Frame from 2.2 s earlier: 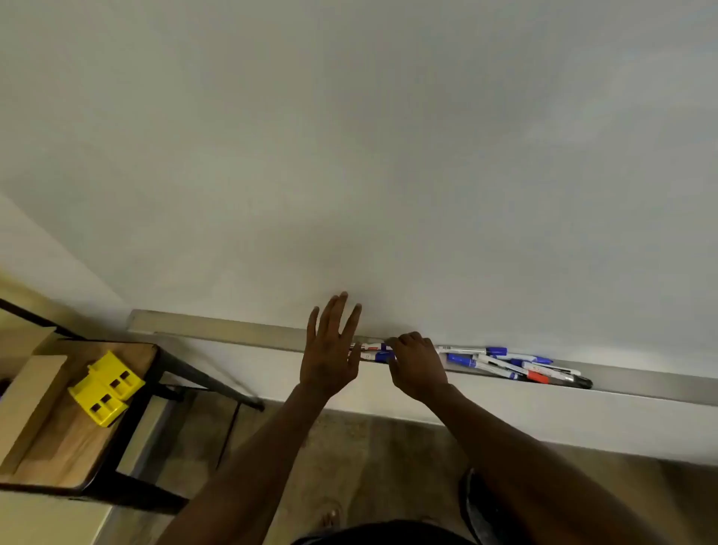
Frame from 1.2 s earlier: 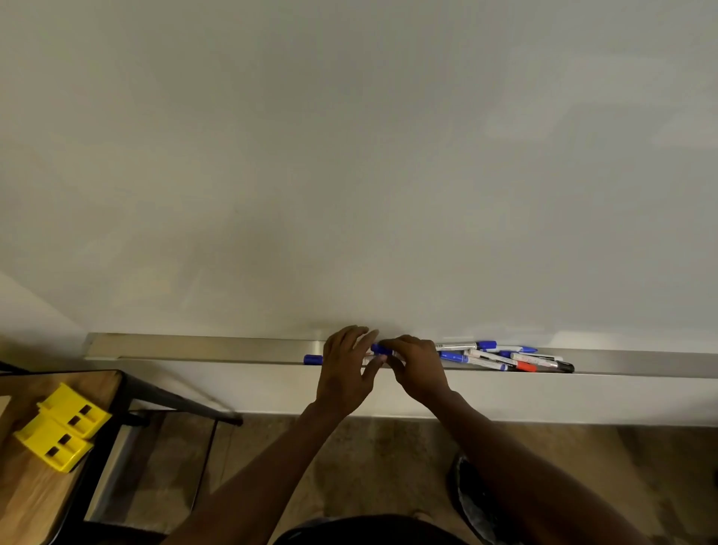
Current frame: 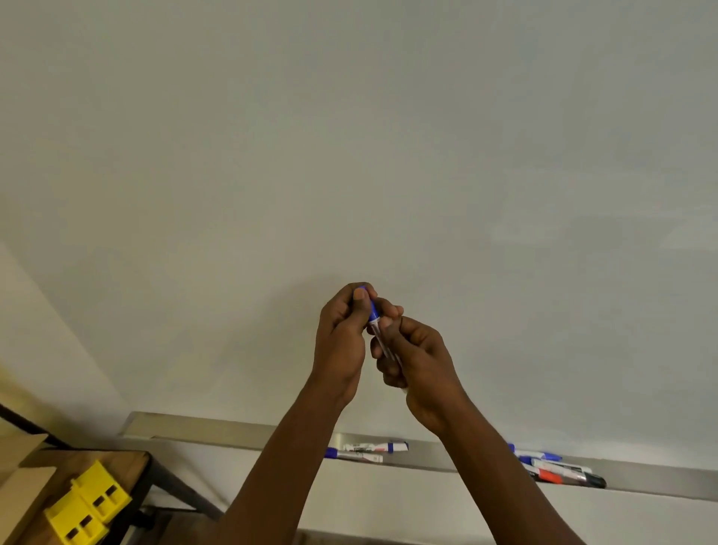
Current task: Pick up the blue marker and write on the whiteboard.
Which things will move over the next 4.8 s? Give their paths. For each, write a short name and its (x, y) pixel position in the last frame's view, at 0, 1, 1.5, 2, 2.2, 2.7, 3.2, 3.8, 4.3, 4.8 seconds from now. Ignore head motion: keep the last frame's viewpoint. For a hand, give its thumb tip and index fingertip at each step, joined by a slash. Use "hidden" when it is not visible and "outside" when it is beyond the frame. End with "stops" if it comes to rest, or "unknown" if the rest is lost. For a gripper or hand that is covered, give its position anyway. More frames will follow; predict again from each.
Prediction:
white marker with blue cap: (381, 335) (433, 208) (477, 46) (440, 109) (455, 96) (496, 83) (539, 77) (529, 135) (458, 180) (397, 248)
left hand: (359, 293)/(381, 301) (280, 44)/(289, 38) (296, 48)/outside (295, 45)/outside (296, 45)/outside (293, 46)/outside (293, 49)/outside (289, 49)/outside (266, 92)/(296, 93) (325, 183)/(369, 180)
right hand: (384, 321)/(367, 331) (446, 219)/(421, 186) (469, 45)/(485, 16) (440, 116)/(441, 101) (454, 112)/(458, 95) (491, 102)/(497, 87) (527, 99)/(533, 78) (520, 152)/(520, 143) (440, 206)/(440, 176) (382, 258)/(382, 226)

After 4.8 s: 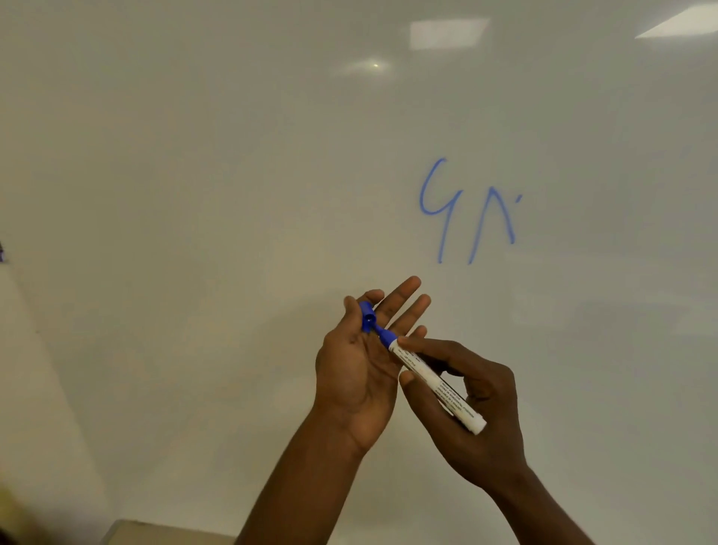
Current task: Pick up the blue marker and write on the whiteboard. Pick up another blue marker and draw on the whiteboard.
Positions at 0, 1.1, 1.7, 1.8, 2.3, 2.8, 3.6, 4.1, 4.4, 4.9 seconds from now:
white marker with blue cap: (432, 381) (358, 459) (284, 526) (280, 539) outside outside outside outside outside hidden
white marker with blue cap and red label: hidden outside outside outside outside outside (389, 481) (405, 442) (417, 459) (461, 334)
left hand: (353, 297)/(393, 294) (303, 418)/(330, 405) (259, 525)/(259, 518) (257, 539)/(258, 531) outside outside/(263, 542) (382, 441)/(394, 443) (394, 419)/(413, 431) (298, 324)/(310, 328) (352, 236)/(348, 204)
right hand: (409, 373)/(407, 339) (343, 447)/(347, 433) (312, 528)/(317, 518) outside/(318, 540) outside outside (387, 462)/(370, 460) (410, 435)/(394, 471) (422, 446)/(402, 481) (458, 327)/(468, 310)

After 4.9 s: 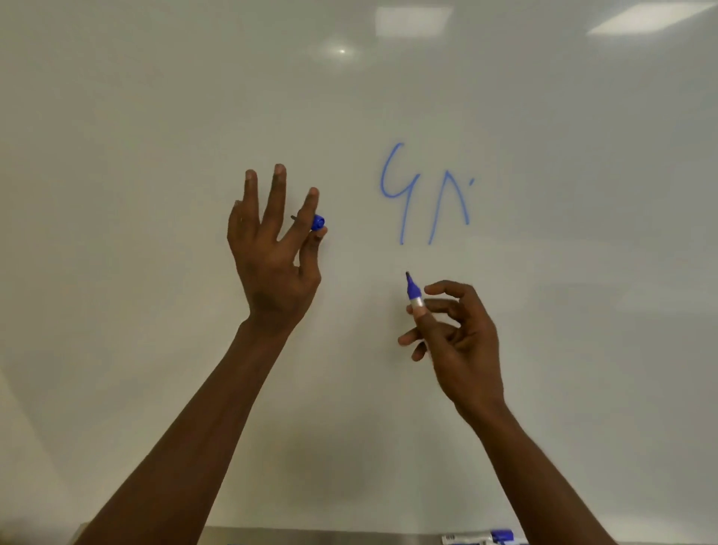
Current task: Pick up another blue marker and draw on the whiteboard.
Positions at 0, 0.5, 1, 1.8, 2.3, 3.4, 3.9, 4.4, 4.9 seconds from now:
white marker with blue cap and red label: (422, 312) (421, 240) (433, 246) (471, 232) (477, 230) (543, 228) (524, 292) (511, 282) (469, 311)
left hand: (316, 221)/(310, 189) (312, 221)/(303, 180) (312, 223)/(303, 182) (309, 226)/(305, 189) (313, 229)/(303, 189) (315, 235)/(302, 196) stops
right hand: (417, 304)/(426, 289) (417, 233)/(416, 228) (438, 247)/(438, 259) (457, 200)/(438, 194) (469, 197)/(458, 180) (543, 191)/(527, 178) (527, 263)/(516, 248) (505, 248)/(487, 239) (450, 276)/(436, 265)

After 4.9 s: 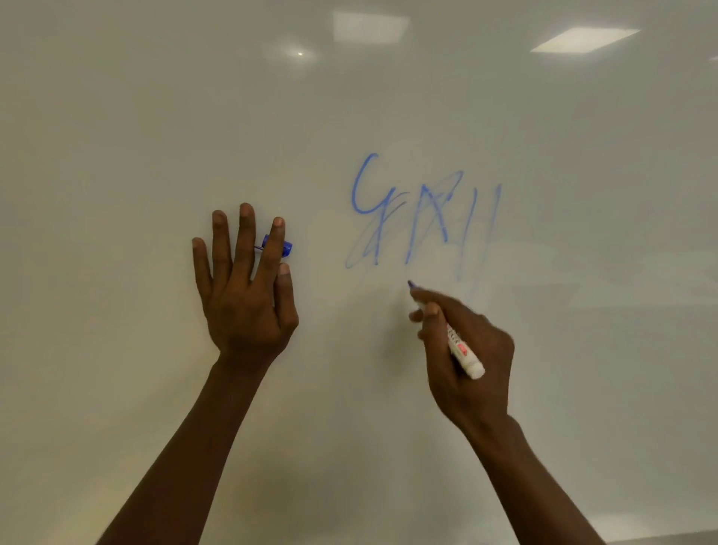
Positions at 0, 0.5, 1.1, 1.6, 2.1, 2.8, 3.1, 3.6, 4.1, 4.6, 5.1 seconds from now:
white marker with blue cap and red label: (451, 335) (395, 359) (421, 434) (437, 393) (411, 421) (370, 469) (288, 489) outside outside outside outside
left hand: (277, 261)/(266, 216) (274, 262)/(267, 221) (278, 263)/(271, 232) (308, 346)/(316, 336) (345, 402)/(344, 377) (301, 451)/(299, 435) (222, 490)/(226, 472) outside outside outside outside
right hand: (433, 302)/(417, 289) (381, 336)/(390, 347) (397, 417)/(407, 428) (415, 380)/(405, 372) (393, 411)/(387, 396) (346, 452)/(335, 455) (295, 485)/(285, 468) (277, 544)/(271, 531) outside outside outside

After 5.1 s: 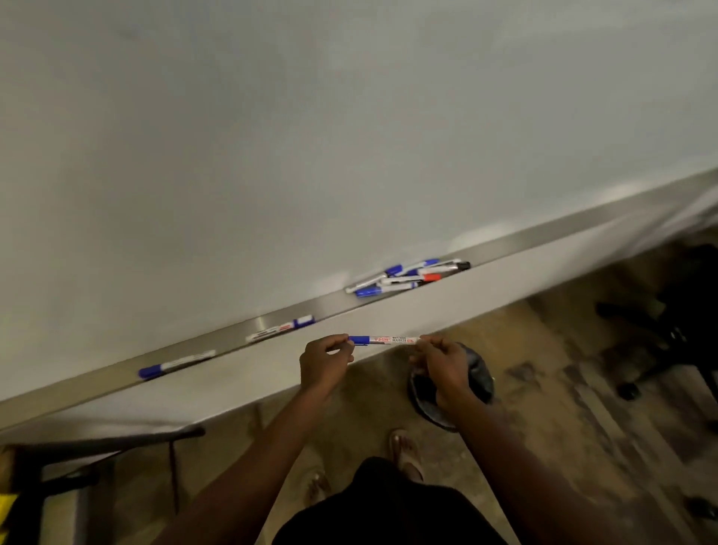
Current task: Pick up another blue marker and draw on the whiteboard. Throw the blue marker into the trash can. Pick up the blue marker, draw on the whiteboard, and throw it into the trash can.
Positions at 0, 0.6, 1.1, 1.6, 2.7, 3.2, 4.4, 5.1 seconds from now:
white marker with blue cap and red label: (383, 339) (479, 354) hidden hidden hidden hidden hidden hidden
white marker with blue-banded white cap: (280, 328) (280, 328) (280, 328) (280, 328) (261, 327) (251, 256) outside outside
left hand: (350, 344)/(348, 337) (457, 353)/(441, 336) (421, 343)/(406, 325) (331, 340)/(313, 328) (245, 344)/(233, 332) (226, 285)/(233, 275) outside outside
right hand: (421, 344)/(420, 342) (519, 359)/(519, 354) (496, 330)/(488, 332) (370, 293)/(365, 293) (266, 330)/(266, 327) (231, 268)/(229, 263) outside outside

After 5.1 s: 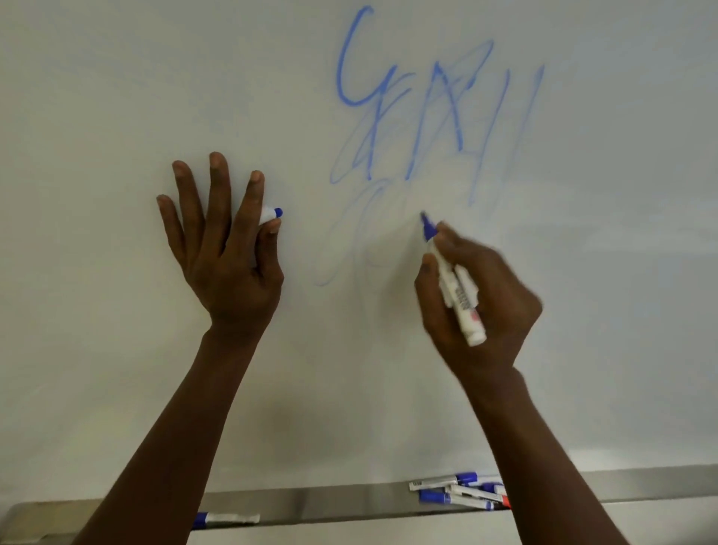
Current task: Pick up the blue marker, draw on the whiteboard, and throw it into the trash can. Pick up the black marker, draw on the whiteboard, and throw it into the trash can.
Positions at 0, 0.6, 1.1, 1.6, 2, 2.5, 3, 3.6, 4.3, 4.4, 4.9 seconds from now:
white marker with blue-banded white cap: (453, 282) (463, 370) (488, 413) (513, 449) (524, 478) (562, 519) outside outside hidden hidden hidden
left hand: (265, 211)/(250, 172) (267, 223)/(259, 189) (395, 389)/(386, 356) (431, 430)/(425, 406) (477, 466)/(481, 447) (520, 501)/(528, 489) outside outside (429, 508)/(425, 492) (421, 505)/(419, 485) (414, 506)/(413, 498)
right hand: (440, 262)/(450, 247) (449, 344)/(459, 332) (482, 406)/(450, 386) (509, 436)/(481, 421) (513, 468)/(499, 452) (582, 510)/(562, 495) outside outside (531, 523)/(522, 518) (515, 519)/(507, 514) (499, 540)/(492, 533)

